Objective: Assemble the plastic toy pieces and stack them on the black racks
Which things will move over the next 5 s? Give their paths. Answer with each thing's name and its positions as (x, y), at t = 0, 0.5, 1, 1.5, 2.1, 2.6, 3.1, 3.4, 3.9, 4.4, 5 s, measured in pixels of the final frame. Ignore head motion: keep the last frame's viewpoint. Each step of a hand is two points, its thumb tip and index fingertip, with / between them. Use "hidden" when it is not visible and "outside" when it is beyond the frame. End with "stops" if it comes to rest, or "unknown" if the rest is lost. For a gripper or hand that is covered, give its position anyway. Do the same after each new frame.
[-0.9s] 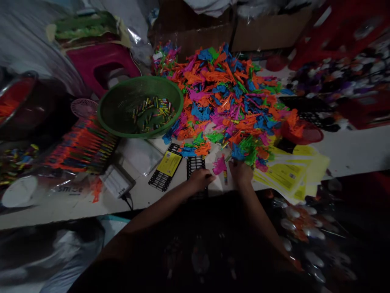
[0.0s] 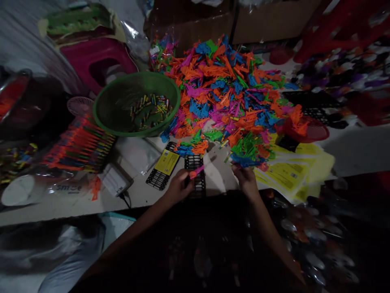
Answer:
pink plastic toy: (196, 173) (170, 159) (183, 161) (182, 154) (179, 153) (179, 153) (181, 164) (190, 178) (190, 178) (167, 163) (183, 154)
blue plastic toy: (243, 163) (212, 160) (205, 159) (203, 156) (201, 154) stops
left hand: (193, 180)/(195, 177) (176, 169)/(176, 165) (183, 164)/(185, 161) (183, 160)/(183, 160) (182, 159)/(182, 158) (182, 159)/(182, 158) (182, 159)/(184, 158) (184, 169)/(189, 164) (189, 173)/(192, 173) (175, 166)/(175, 163) (182, 160)/(181, 159)
right hand: (233, 167)/(231, 166) (207, 161)/(204, 158) (205, 161)/(203, 157) (202, 160)/(203, 158) (201, 157)/(202, 156) stops

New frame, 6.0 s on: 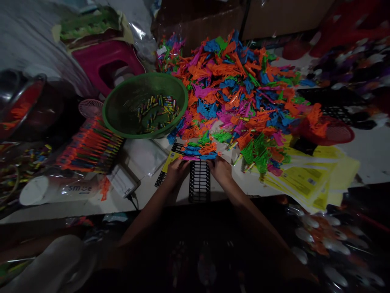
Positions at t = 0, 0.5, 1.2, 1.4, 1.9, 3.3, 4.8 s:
green plastic toy: hidden hidden hidden (249, 154) (219, 171) (191, 165) (191, 162)
left hand: (188, 162)/(188, 161) (193, 159)/(191, 161) (192, 164)/(190, 166) (192, 171)/(189, 171) (218, 180)/(219, 180) (192, 169)/(190, 170) (192, 167)/(191, 170)
right hand: (208, 159)/(212, 157) (208, 159)/(212, 158) (208, 162)/(208, 160) (229, 156)/(232, 159) (226, 180)/(227, 179) (213, 167)/(211, 165) (209, 166)/(208, 165)

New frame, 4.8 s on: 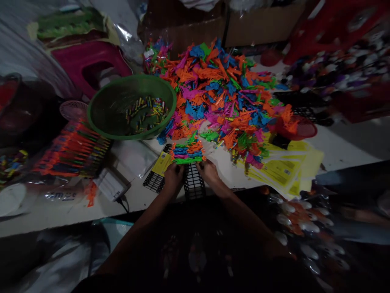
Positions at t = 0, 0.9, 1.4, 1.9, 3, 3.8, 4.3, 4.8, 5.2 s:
orange plastic toy: hidden (224, 135) (219, 175) (180, 186) (180, 170) (181, 166) stops
left hand: (183, 166)/(182, 169) (206, 183)/(209, 178) (206, 185)/(207, 178) (184, 186)/(183, 183) (182, 172)/(181, 170) (183, 170)/(181, 171) (184, 170)/(182, 171) (185, 168)/(182, 169) (191, 182)/(192, 183)
right hand: (199, 164)/(198, 164) (212, 139)/(219, 140) (214, 184)/(210, 183) unknown

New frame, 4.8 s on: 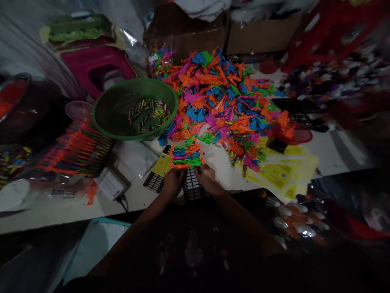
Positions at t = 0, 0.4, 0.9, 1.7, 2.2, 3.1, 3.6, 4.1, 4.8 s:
pink plastic toy: hidden hidden (232, 167) (188, 197) (176, 177) (181, 170) (181, 171) stops
orange plastic toy: hidden hidden (249, 159) (237, 166) (201, 173) (199, 169) stops
left hand: (184, 170)/(181, 171) (190, 184)/(191, 184) (222, 173)/(220, 169) (198, 198)/(199, 194) (182, 178)/(181, 176) (183, 175)/(181, 175) (184, 174)/(181, 175) (184, 175)/(180, 174) (196, 182)/(194, 184)
right hand: (195, 168)/(196, 165) (238, 157)/(245, 163) (239, 162)/(239, 168) (224, 169)/(224, 167) (202, 172)/(197, 168) (199, 171)/(198, 167) (197, 170)/(199, 166) (197, 171)/(197, 165) (223, 157)/(229, 159)

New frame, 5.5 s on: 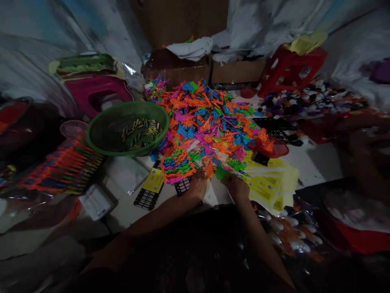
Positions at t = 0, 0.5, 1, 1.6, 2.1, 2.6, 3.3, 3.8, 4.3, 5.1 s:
orange plastic toy: (208, 168) (196, 206) (173, 201) (171, 190) (174, 188) (172, 188) (170, 184) stops
pink plastic toy: hidden (231, 159) (207, 177) (195, 187) (190, 185) (189, 184) (186, 182) stops
blue plastic toy: hidden hidden hidden hidden hidden hidden hidden (216, 161) (209, 177) (165, 192)
green plastic toy: hidden hidden hidden hidden hidden hidden hidden hidden (219, 181) (191, 188)
left hand: (201, 178)/(204, 174) (189, 199)/(192, 194) (178, 200)/(178, 196) (174, 194)/(173, 191) (176, 192)/(172, 194) (176, 192)/(173, 195) (174, 186)/(172, 187) (185, 202)/(185, 206) (211, 185)/(212, 188) (166, 193)/(166, 192)
right hand: (225, 179)/(230, 178) (223, 171)/(222, 173) (206, 183)/(206, 186) (197, 190)/(193, 187) (191, 187)/(191, 185) (191, 187)/(191, 186) (187, 186)/(187, 184) (214, 168)/(217, 166) (209, 195)/(211, 191) (191, 189)/(189, 186)

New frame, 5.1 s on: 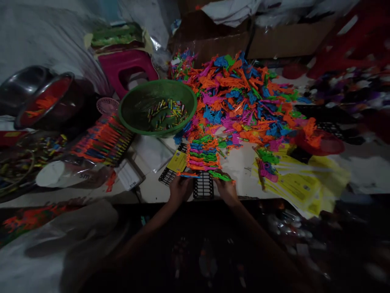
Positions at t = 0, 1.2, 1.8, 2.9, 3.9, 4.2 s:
blue plastic toy: (189, 175) (195, 171) stops
green plastic toy: (220, 176) (214, 170) stops
green plastic toy: hidden hidden hidden (258, 146) (197, 177) (192, 184)
pink plastic toy: hidden hidden hidden hidden (251, 152) (246, 159)
left hand: (189, 177)/(189, 175) (196, 174)/(194, 173) (195, 174)/(194, 175) (204, 188)/(202, 189) (198, 187)/(197, 185) (193, 185)/(192, 180)
right hand: (214, 177)/(212, 173) (211, 173)/(210, 168) (212, 173)/(211, 170) (246, 158)/(245, 161) (246, 155)/(244, 158) (239, 168)/(238, 169)

